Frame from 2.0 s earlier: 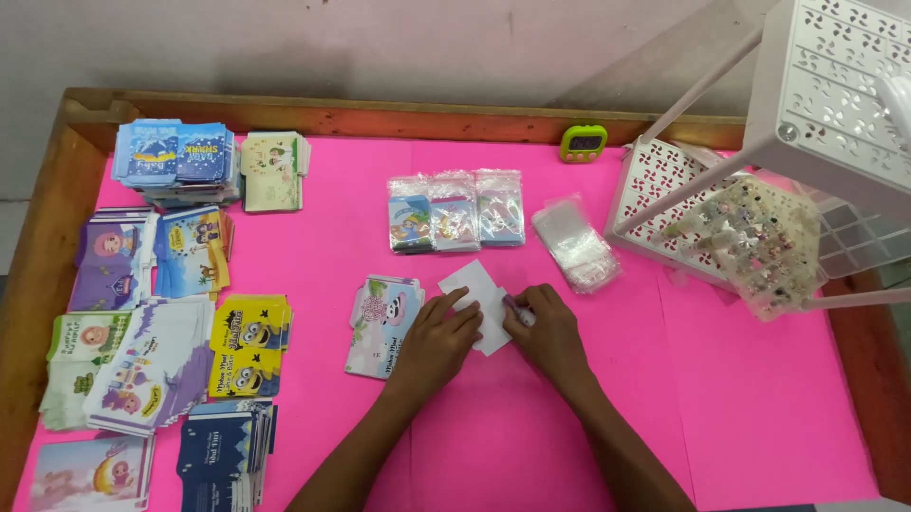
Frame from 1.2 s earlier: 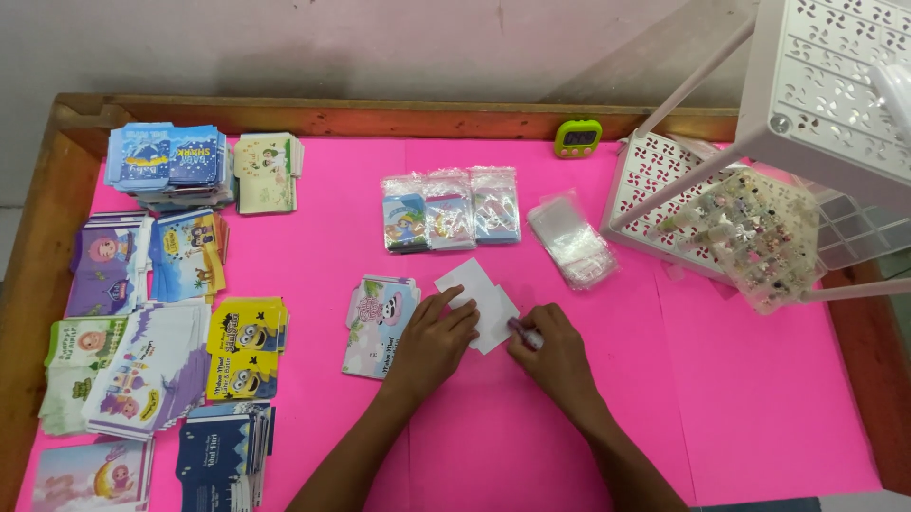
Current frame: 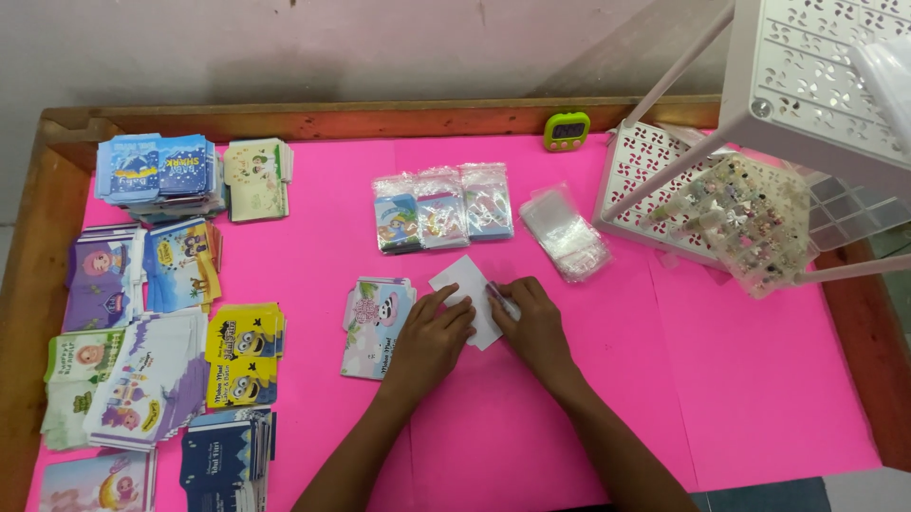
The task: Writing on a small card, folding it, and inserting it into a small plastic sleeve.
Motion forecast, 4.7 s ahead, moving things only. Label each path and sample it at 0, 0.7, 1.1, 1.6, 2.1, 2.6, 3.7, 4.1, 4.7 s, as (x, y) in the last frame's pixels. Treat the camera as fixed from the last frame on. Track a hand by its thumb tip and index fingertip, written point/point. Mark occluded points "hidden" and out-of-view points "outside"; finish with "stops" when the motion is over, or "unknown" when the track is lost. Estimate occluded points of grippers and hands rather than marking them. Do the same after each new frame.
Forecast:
printed envelope card with white back: (470, 300) (474, 300) (472, 299) (472, 302) (473, 301) (473, 302) (472, 302) (474, 301) (489, 311)
small purple glue stick: (504, 302) (519, 336) (515, 310) (506, 299) (500, 359) (504, 350) (503, 295) (513, 332) (647, 271)
left hand: (472, 326)/(474, 311) (473, 327)/(474, 311) (473, 326)/(475, 311) (473, 327)/(474, 311) (470, 328)/(474, 313) (470, 328)/(473, 315) (474, 328)/(475, 313) (474, 329)/(475, 313) (495, 349)/(493, 316)
right hand: (493, 302)/(498, 294) (509, 335)/(517, 329) (501, 311)/(509, 302) (494, 299)/(507, 296) (486, 362)/(498, 354) (493, 356)/(505, 352) (492, 298)/(506, 292) (508, 338)/(518, 334) (644, 279)/(657, 266)

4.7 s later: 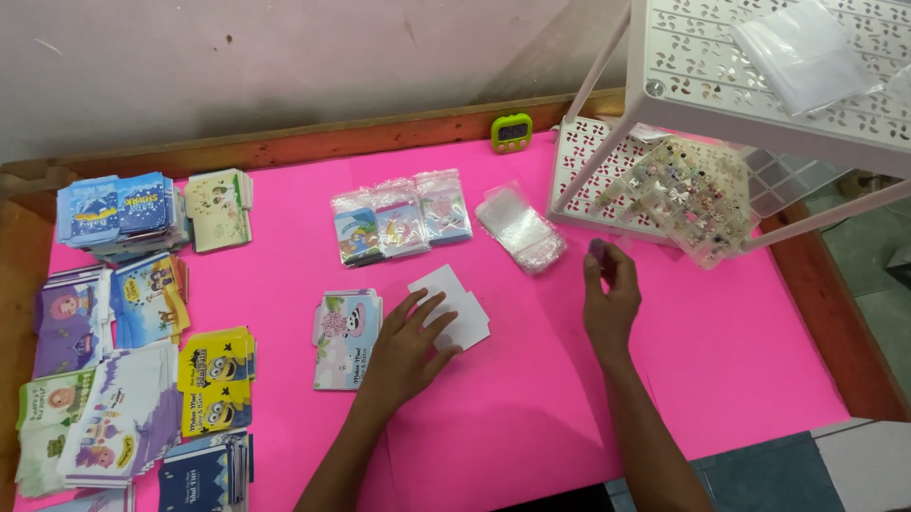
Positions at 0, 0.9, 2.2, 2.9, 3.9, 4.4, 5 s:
left hand: (459, 344)/(454, 313) (454, 347)/(454, 330) (445, 333)/(439, 334) (448, 346)/(452, 341) (445, 344)/(460, 338) (443, 344)/(460, 340) (431, 350)/(453, 339)
right hand: (590, 261)/(602, 248) (487, 312)/(488, 298) (477, 326)/(479, 320) (477, 327)/(479, 320) (476, 328)/(479, 316) (476, 326)/(480, 317) (484, 303)/(491, 291)

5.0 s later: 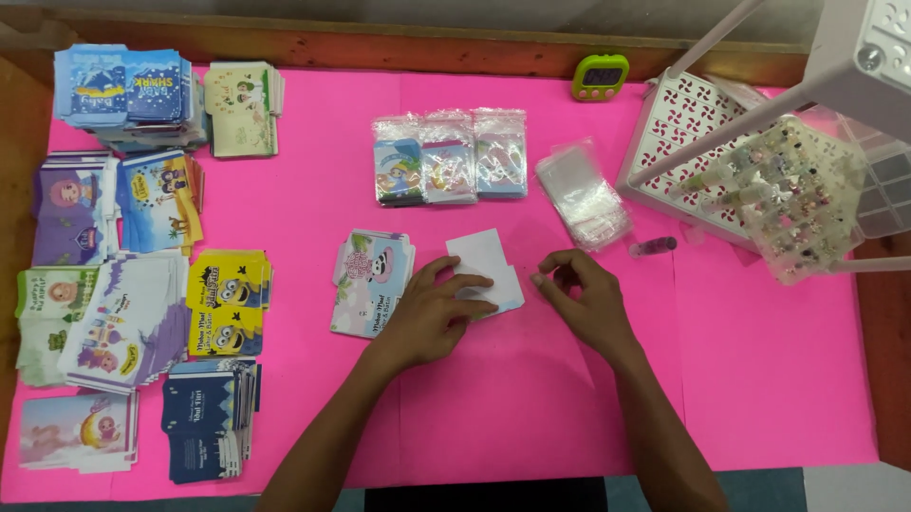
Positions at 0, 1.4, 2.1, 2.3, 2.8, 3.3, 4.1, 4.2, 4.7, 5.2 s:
right hand: (535, 281)/(544, 269) (513, 315)/(525, 329) (481, 326)/(489, 340) (484, 326)/(491, 338) (525, 309)/(536, 326) (479, 325)/(489, 340) (529, 306)/(537, 324) (508, 313)/(518, 330) (513, 311)/(523, 326) (484, 324)/(494, 339)

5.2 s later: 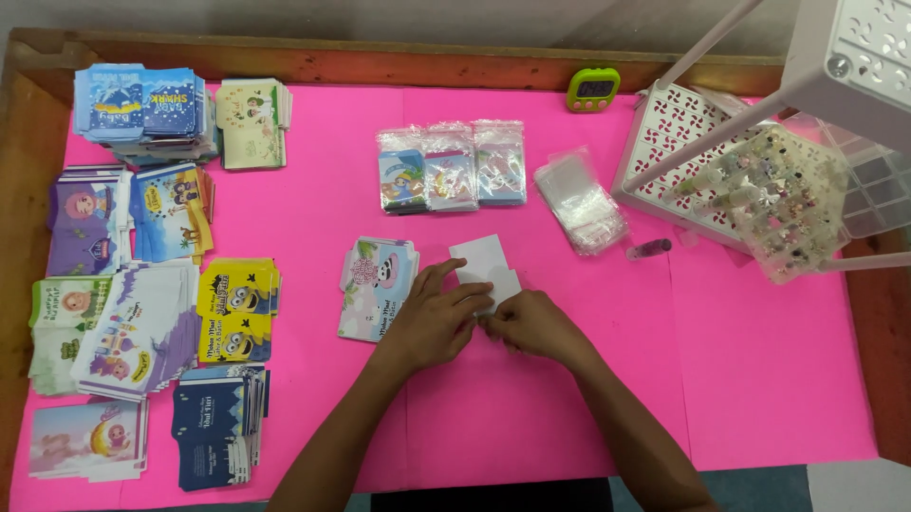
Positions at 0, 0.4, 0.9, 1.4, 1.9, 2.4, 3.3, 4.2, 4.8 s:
printed envelope card with white back: (484, 276) (485, 279) (484, 300) stops
left hand: (469, 319)/(489, 304) (468, 318)/(486, 308) (493, 323)/(495, 312) (497, 291)/(504, 276) (495, 289)/(500, 279) (492, 290)/(501, 280) (492, 296)/(493, 283) stops
right hand: (485, 326)/(495, 341) (528, 309)/(536, 324) (514, 298)/(519, 261) (519, 294)/(519, 277) (538, 289)/(524, 288) (531, 287)/(516, 285) (539, 289)/(518, 286) (492, 280)/(505, 291) (514, 281)/(525, 294)

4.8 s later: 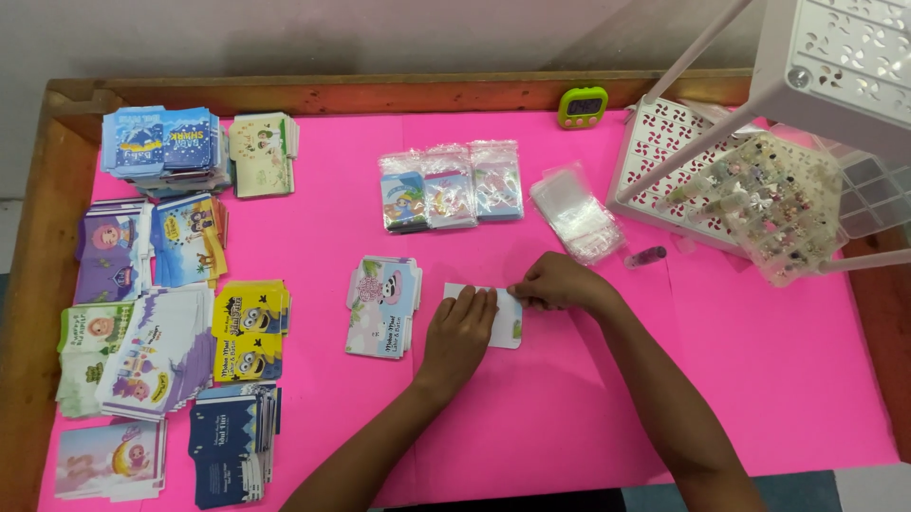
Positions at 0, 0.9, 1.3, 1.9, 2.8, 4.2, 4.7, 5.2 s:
printed envelope card with white back: (484, 316) (482, 316) (483, 316) (507, 327) (506, 341) (519, 331) (509, 334) (506, 341)
left hand: (493, 309)/(493, 295) (491, 307)/(492, 294) (493, 308)/(493, 294) (491, 303)/(484, 303) (493, 310)/(491, 307) (503, 314)/(502, 305) (499, 316)/(498, 309) (497, 315)/(494, 316)
right hand: (515, 293)/(526, 306) (514, 293)/(526, 307) (520, 293)/(521, 281) (515, 291)/(515, 278) (504, 299)/(506, 287) (520, 291)/(527, 279) (515, 293)/(515, 279) (505, 303)/(501, 295)

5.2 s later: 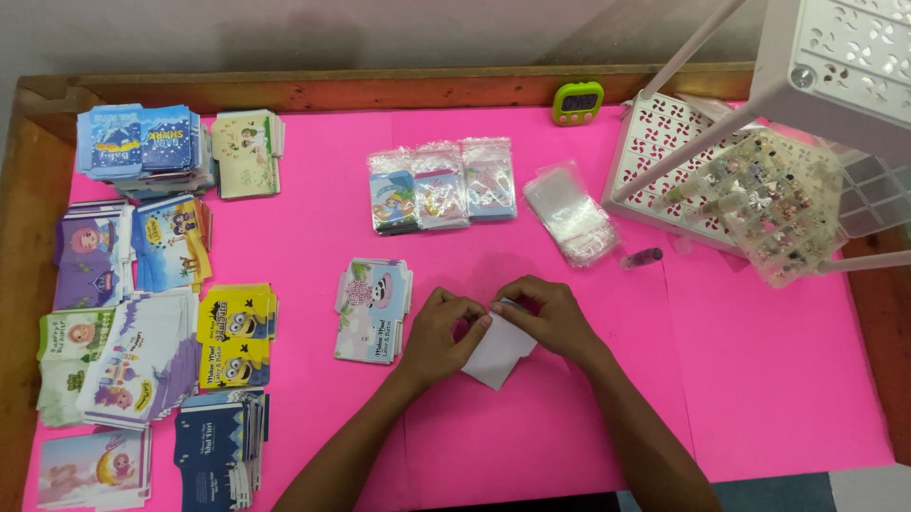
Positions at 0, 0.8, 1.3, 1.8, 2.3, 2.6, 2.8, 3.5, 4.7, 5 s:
printed envelope card with white back: (497, 346) (486, 354) (490, 342) (482, 322) (475, 300) (480, 280) (485, 277) (497, 293) (482, 278) (483, 279)
left hand: (488, 319)/(485, 320) (483, 314)/(480, 316) (468, 302)/(472, 307) (458, 292)/(458, 286) (449, 286)/(450, 274) (458, 296)/(461, 277) (468, 304)/(467, 276) (475, 308)/(474, 289) (466, 296)/(465, 290) (465, 295)/(465, 290)
right hand: (496, 307)/(492, 298) (494, 311)/(489, 318) (523, 308)/(524, 312) (506, 291)/(501, 287) (499, 310)/(482, 303) (498, 303)/(498, 296) (498, 291)/(504, 284) (499, 297)/(521, 246) (492, 307)/(502, 259) (493, 307)/(502, 262)

